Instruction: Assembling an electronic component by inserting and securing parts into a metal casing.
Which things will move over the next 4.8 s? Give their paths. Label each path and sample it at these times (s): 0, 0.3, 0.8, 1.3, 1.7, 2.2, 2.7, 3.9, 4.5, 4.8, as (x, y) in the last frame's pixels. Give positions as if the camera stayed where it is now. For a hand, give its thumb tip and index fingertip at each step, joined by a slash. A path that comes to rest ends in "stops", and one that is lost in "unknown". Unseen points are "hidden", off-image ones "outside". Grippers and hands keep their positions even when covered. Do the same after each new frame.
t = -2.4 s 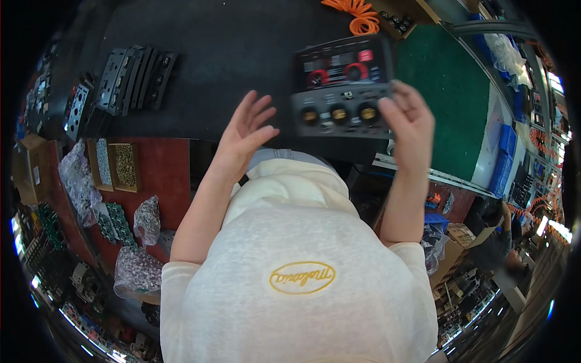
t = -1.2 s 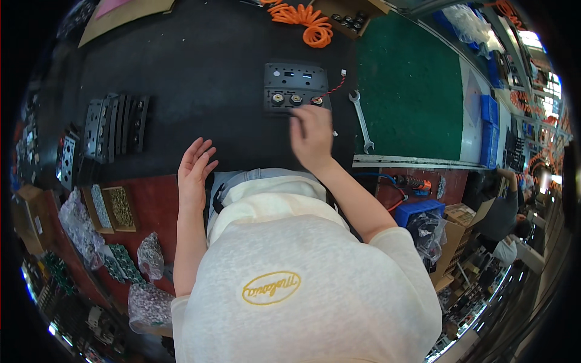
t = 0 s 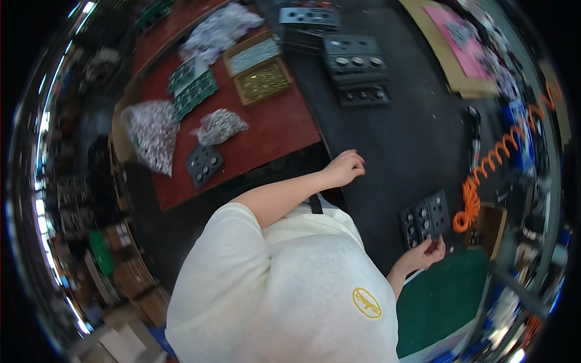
grey control panel with red dials and wire: (428, 216) (428, 216) (428, 216) (428, 216) (428, 216) (428, 216) (428, 216) (457, 211) (382, 200) (375, 200)
red-wired connector with white plug: hidden hidden hidden hidden hidden hidden hidden (266, 157) (330, 177) (330, 170)
left hand: (364, 176)/(362, 174) (267, 154)/(263, 147) (204, 180)/(204, 182) (201, 184)/(205, 181) (204, 184)/(207, 182) (157, 148)/(159, 151) (129, 148)/(130, 148) (244, 110)/(267, 107) (352, 183)/(358, 186) (352, 172)/(360, 175)
right hand: (431, 240)/(440, 236) (374, 159)/(375, 150) (300, 131)/(300, 129) (231, 134)/(228, 130) (197, 116)/(194, 115) (235, 119)/(232, 117) (295, 142)/(297, 138) (440, 227)/(448, 227) (382, 240)/(384, 225) (361, 239)/(369, 223)

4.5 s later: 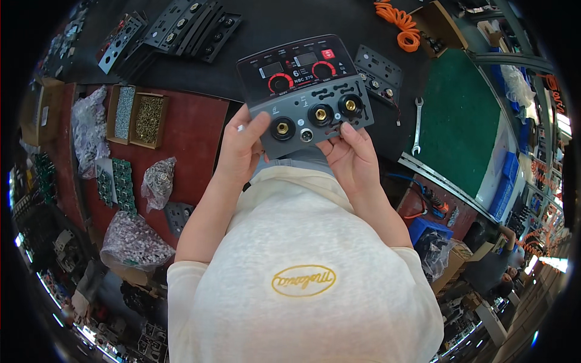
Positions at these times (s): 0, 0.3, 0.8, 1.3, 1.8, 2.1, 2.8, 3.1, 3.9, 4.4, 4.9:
grey control panel with red dials and wire: (304, 93) (297, 99) (295, 85) (252, 88) (200, 106) (190, 116) (187, 122) (208, 117) (363, 129) (356, 104) (377, 106)
blue-handled needle-nose pliers: hidden hidden hidden hidden hidden hidden hidden hidden (418, 265) (398, 245) (383, 218)
red-wired connector with white plug: (241, 128) (235, 123) (236, 112) hidden hidden hidden hidden hidden hidden hidden hidden
left hand: (261, 111)/(274, 106) (251, 102)/(265, 96) (251, 91)/(266, 85) (218, 93)/(240, 97) (188, 120)/(204, 117) (182, 129)/(195, 124) (168, 143)/(190, 132) (174, 142)/(201, 133) (291, 89)/(301, 90) (320, 75)/(320, 78) (324, 82)/(326, 87)
right hand: (347, 124)/(334, 110) (327, 144)/(318, 123) (326, 129)/(316, 110) (264, 135)/(261, 114) (222, 146)/(216, 131) (214, 157)/(207, 142) (230, 153)/(222, 132) (249, 158)/(237, 135) (334, 164)/(333, 143) (387, 234)/(380, 251) (369, 225)/(377, 215)

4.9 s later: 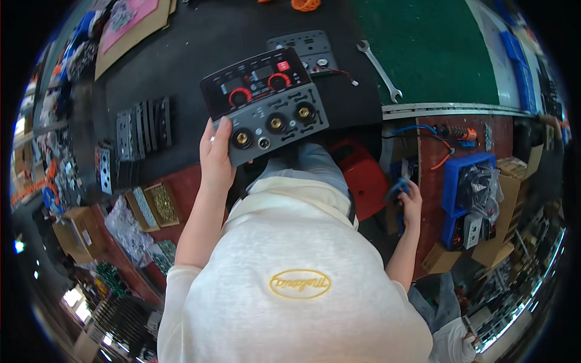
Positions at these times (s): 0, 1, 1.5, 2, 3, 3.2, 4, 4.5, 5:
grey control panel with red dials and wire: (264, 103) (197, 119) (188, 125) (182, 128) (174, 128) (172, 127) (199, 127) (191, 128) (187, 123)
blue-handled needle-nose pliers: (401, 184) (171, 172) (161, 174) (167, 176) (165, 188) (158, 188) (170, 189) (172, 193) (171, 194)
red-wired connector with white plug: hidden (184, 166) (177, 173) (172, 180) (169, 183) (165, 182) hidden hidden hidden
left hand: (222, 117)/(234, 115) (177, 148)/(183, 134) (169, 153)/(176, 140) (162, 161)/(169, 146) (157, 163)/(162, 148) (155, 163)/(160, 147) (171, 153)/(183, 141) (167, 158)/(176, 145) (164, 157)/(172, 142)
right hand: (401, 196)/(405, 182) (267, 174)/(253, 139) (254, 170)/(244, 140) (247, 176)/(251, 152) (236, 187)/(247, 165) (234, 186)/(243, 164) (256, 179)/(266, 154) (247, 186)/(262, 164) (241, 193)/(257, 170)

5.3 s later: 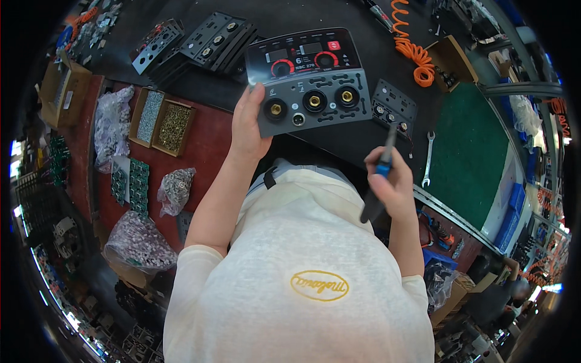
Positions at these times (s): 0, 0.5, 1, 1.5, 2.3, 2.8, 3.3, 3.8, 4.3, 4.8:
grey control panel with red dials and wire: (309, 80) (317, 82) (318, 85) (319, 82) (312, 80) (318, 85) (318, 84) (329, 79) (370, 102) (385, 123)
blue-handled needle-nose pliers: (385, 162) (354, 170) (339, 161) (336, 161) (331, 161) (333, 161) (327, 163) (430, 198) hidden hidden
red-wired connector with white plug: hidden hidden (261, 113) (266, 118) (258, 120) (260, 123) (279, 115) (297, 107) (314, 100) hidden
left hand: (253, 84)/(272, 77) (268, 81)/(285, 76) (276, 88)/(290, 80) (279, 92)/(288, 81) (272, 95)/(280, 82) (272, 96)/(286, 84) (270, 94)/(283, 81) (281, 75)/(297, 68) (340, 88)/(347, 85) (364, 108)/(367, 108)
right hand: (368, 181)/(367, 162) (341, 174)/(352, 165) (331, 166)/(346, 165) (324, 162)/(340, 157) (321, 162)/(337, 153) (325, 167)/(339, 152) (318, 172)/(332, 159) (423, 193)/(424, 194) (409, 253)/(414, 255) (408, 260)/(412, 265)

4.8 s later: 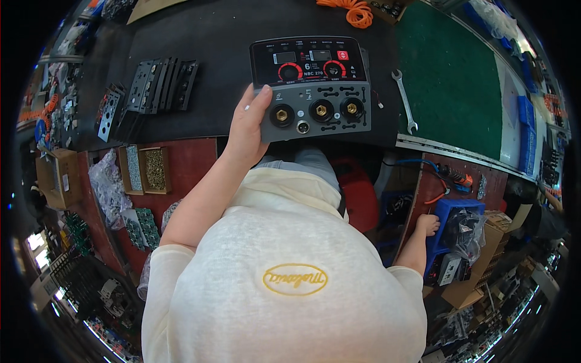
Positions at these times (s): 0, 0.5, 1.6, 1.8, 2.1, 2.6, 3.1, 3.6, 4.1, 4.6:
grey control panel with red dials and wire: (310, 87) (309, 93) (286, 74) (326, 60) (346, 37) (329, 55) stops
grey control panel with red dials: (202, 252) (202, 252) (202, 252) (202, 252) (202, 252) (202, 252) (202, 252) (202, 252) (206, 257) (189, 284)
red-wired connector with white plug: hidden hidden hidden hidden hidden hidden (213, 174) (196, 224) (203, 243) (170, 251)
left hand: (265, 87)/(277, 83) (271, 89)/(282, 89) (254, 94)/(264, 90) (275, 103)/(288, 106) (242, 107)/(256, 104) (204, 123)/(224, 111) (173, 187)/(186, 162) (226, 266)/(231, 267) (224, 243)/(226, 238) (213, 277)/(204, 278)
right hand: (430, 217)/(435, 220) (338, 140)/(327, 133) (305, 100)/(302, 99) (337, 80)/(337, 78) (348, 63)/(354, 58) (300, 99)/(297, 92) (224, 174)/(226, 176) (200, 222)/(204, 223) (201, 240)/(202, 235) (171, 251)/(176, 250)

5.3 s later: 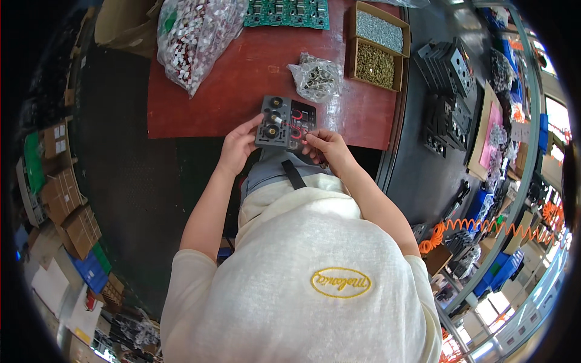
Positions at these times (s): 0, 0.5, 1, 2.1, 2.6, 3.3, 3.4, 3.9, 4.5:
grey control panel with red dials: (286, 124) (301, 129) (347, 140) (392, 172) (395, 168) (391, 171) stops
red-wired connector with white plug: (298, 130) (312, 127) (340, 140) (380, 157) (370, 157) stops
left hand: (258, 132)/(264, 119) (284, 125)/(290, 118) (328, 143)/(332, 120) (358, 160)/(366, 152) (361, 161)/(370, 153) (361, 166)/(369, 154) stops
right hand: (307, 136)/(305, 140) (328, 137)/(320, 138) (350, 156)/(352, 155) (385, 165)/(397, 149) (367, 169)/(376, 159) (368, 164)/(377, 168) (366, 163)/(374, 169) (371, 171)/(375, 161) (372, 170)/(380, 165)

